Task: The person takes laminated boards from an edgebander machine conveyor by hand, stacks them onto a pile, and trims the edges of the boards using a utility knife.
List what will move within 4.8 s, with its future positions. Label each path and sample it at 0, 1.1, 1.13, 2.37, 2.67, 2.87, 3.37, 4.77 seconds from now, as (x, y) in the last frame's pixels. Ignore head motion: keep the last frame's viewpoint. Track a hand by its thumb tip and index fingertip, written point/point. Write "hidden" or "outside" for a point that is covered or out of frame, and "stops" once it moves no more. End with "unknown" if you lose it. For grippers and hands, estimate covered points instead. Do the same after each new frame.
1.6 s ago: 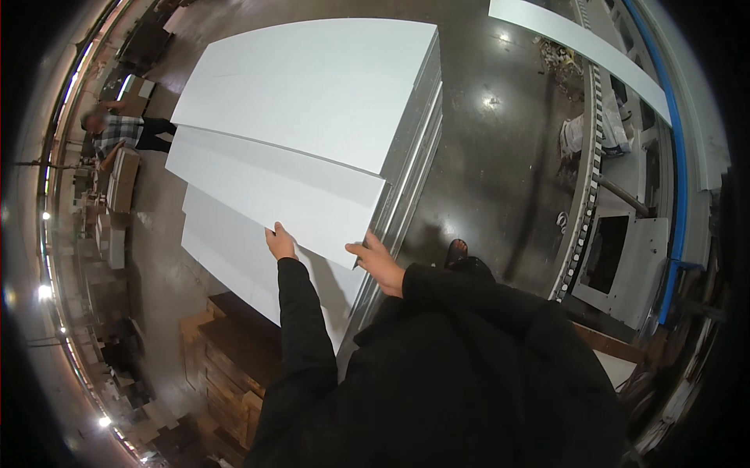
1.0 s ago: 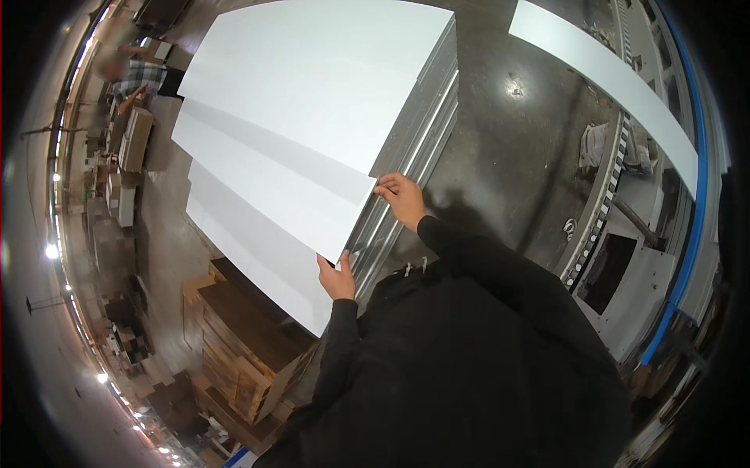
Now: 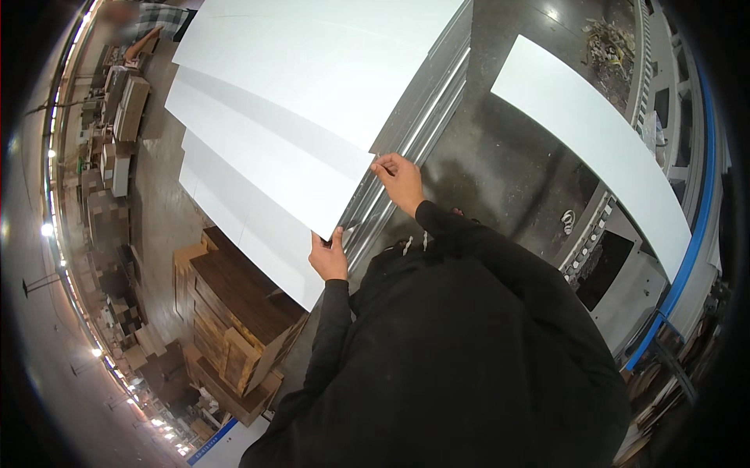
long white laminated board: (267, 152) (258, 137) (258, 137) (258, 137) (258, 137) (258, 137) (258, 137) hidden
long white laminated board: (604, 140) (604, 140) (604, 140) (569, 279) (567, 330) (545, 340) (454, 331) (254, 151)
left hand: (338, 228)/(323, 227) (315, 211)/(321, 207) (316, 212)/(321, 208) (499, 221)/(504, 220) (490, 260)/(494, 265) (484, 306)/(484, 298) (382, 285)/(382, 274) (270, 157)/(255, 161)
right hand: (375, 166)/(379, 165) (453, 280)/(455, 277) (458, 287)/(460, 284) (581, 377)/(585, 378) (594, 361)/(602, 360) (593, 389)/(601, 393) (572, 386)/(568, 386) (406, 240)/(414, 217)

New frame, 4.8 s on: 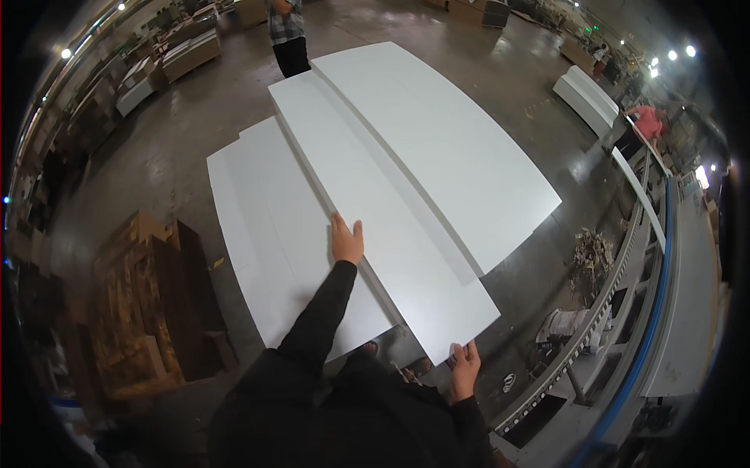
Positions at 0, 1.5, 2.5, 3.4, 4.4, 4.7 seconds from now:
long white laminated board: (375, 211) (412, 228) (405, 227) (374, 195) stops
left hand: (359, 223)/(335, 214) (400, 318)/(378, 301) (409, 318)/(389, 304) (347, 276)/(349, 270) (360, 301)/(363, 299) (374, 343)/(376, 343)
right hand: (459, 347)/(465, 333) (442, 293)/(448, 289) (438, 289)/(454, 283) (416, 308)/(429, 300) (414, 353)/(403, 352) (465, 404)/(457, 403)

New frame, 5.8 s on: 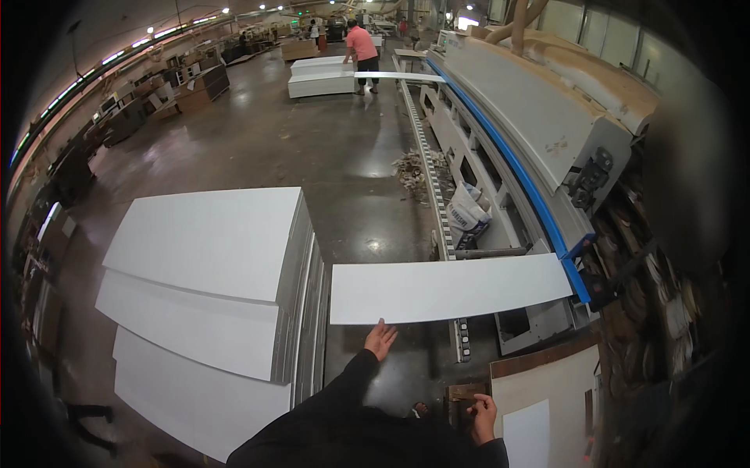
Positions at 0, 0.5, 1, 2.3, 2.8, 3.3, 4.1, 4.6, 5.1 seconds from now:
long white laminated board: (451, 289) (459, 304) (504, 333) (500, 356) (429, 367) (352, 386) (250, 387) (242, 369) (229, 368)
left hand: (380, 320)/(386, 320) (394, 326)/(401, 326) (389, 364)/(398, 366) (380, 408)/(386, 405) (375, 410)/(371, 402) (284, 414)/(283, 401) (207, 383)/(210, 382) (260, 385)/(266, 388) (240, 377)/(249, 381)
right hand: (476, 402)/(475, 397) (486, 417)/(484, 412) (520, 391)/(518, 392) (597, 328)/(598, 339) (588, 344)/(591, 344) (584, 356)/(577, 360) (519, 364)/(516, 365) (464, 367)/(461, 367) (417, 383)/(420, 374)

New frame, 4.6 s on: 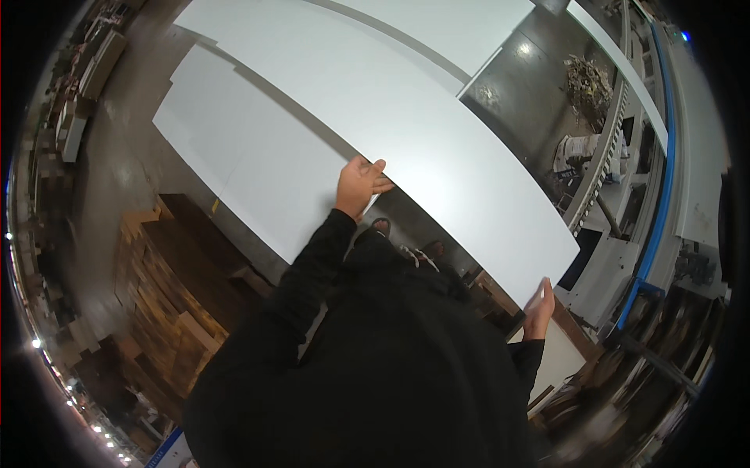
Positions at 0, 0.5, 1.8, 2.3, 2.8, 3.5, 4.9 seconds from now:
long white laminated board: (393, 129) (426, 120) (457, 101) (490, 203) (490, 203) (490, 203) (420, 93)
blue utility knife: hidden hidden hidden (481, 456) (459, 431) (520, 443) (428, 155)
left hand: (374, 157)/(375, 163) (353, 135)/(360, 145) (312, 92)/(320, 105) (331, 161)/(334, 175) (402, 282)/(393, 278) (487, 362)/(488, 366) (391, 166)/(374, 155)
right hand: (547, 281)/(540, 277) (522, 264)/(526, 257) (452, 200)/(458, 193) (487, 338)/(489, 336) (453, 437)/(458, 440) (470, 383)/(477, 386) (457, 189)/(454, 188)

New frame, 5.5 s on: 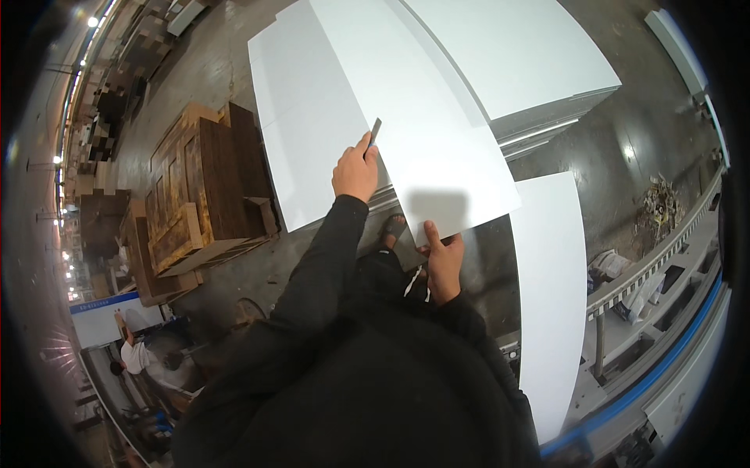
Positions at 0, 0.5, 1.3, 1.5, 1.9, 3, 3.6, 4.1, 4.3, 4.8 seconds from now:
long white laminated board: (416, 105) (399, 91) (392, 76) (389, 72) (389, 68) (355, 23) (355, 18) (364, 20) (372, 21) (369, 24)
blue utility knife: (370, 140) (341, 77) (316, 26) (316, 23) (312, 13) outside outside outside outside outside
left hand: (373, 148)/(367, 136) (349, 88)/(345, 82) (331, 45)/(328, 43) (329, 40)/(326, 38) (322, 27)/(319, 26) (315, 12)/(314, 11) outside outside outside outside
right hand: (430, 221)/(434, 220) (433, 225)/(438, 224) (442, 244)/(446, 249) (442, 246)/(446, 250) (443, 252)/(446, 255) (359, 96)/(361, 64) (361, 104)/(365, 73) (371, 119)/(374, 84) (372, 125)/(372, 84) (372, 122)/(369, 78)

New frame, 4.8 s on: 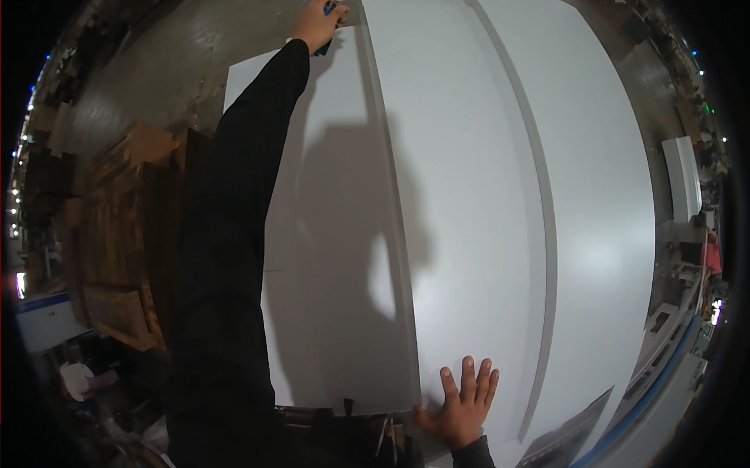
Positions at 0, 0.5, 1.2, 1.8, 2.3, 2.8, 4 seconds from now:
long white laminated board: (469, 222) (474, 250) (478, 348) (465, 458) (474, 455) (501, 415) outside
long white laminated board: (509, 462) (509, 462) (509, 462) (509, 462) (509, 462) (509, 462) outside
blue utility knife: (327, 23) (354, 52) (379, 395) (379, 394) (379, 394) (405, 277) (372, 419)
left hand: (342, 5)/outside (360, 56)/(370, 39) (403, 400)/(425, 400) outside (408, 392)/(395, 364) (430, 286)/(410, 268) (375, 430)/(367, 417)
right hand: (422, 406)/(444, 368) (425, 403)/(446, 366) (474, 399)/(483, 382) outside outside/(458, 459) (435, 433)/(460, 421) (427, 453)/(430, 450)

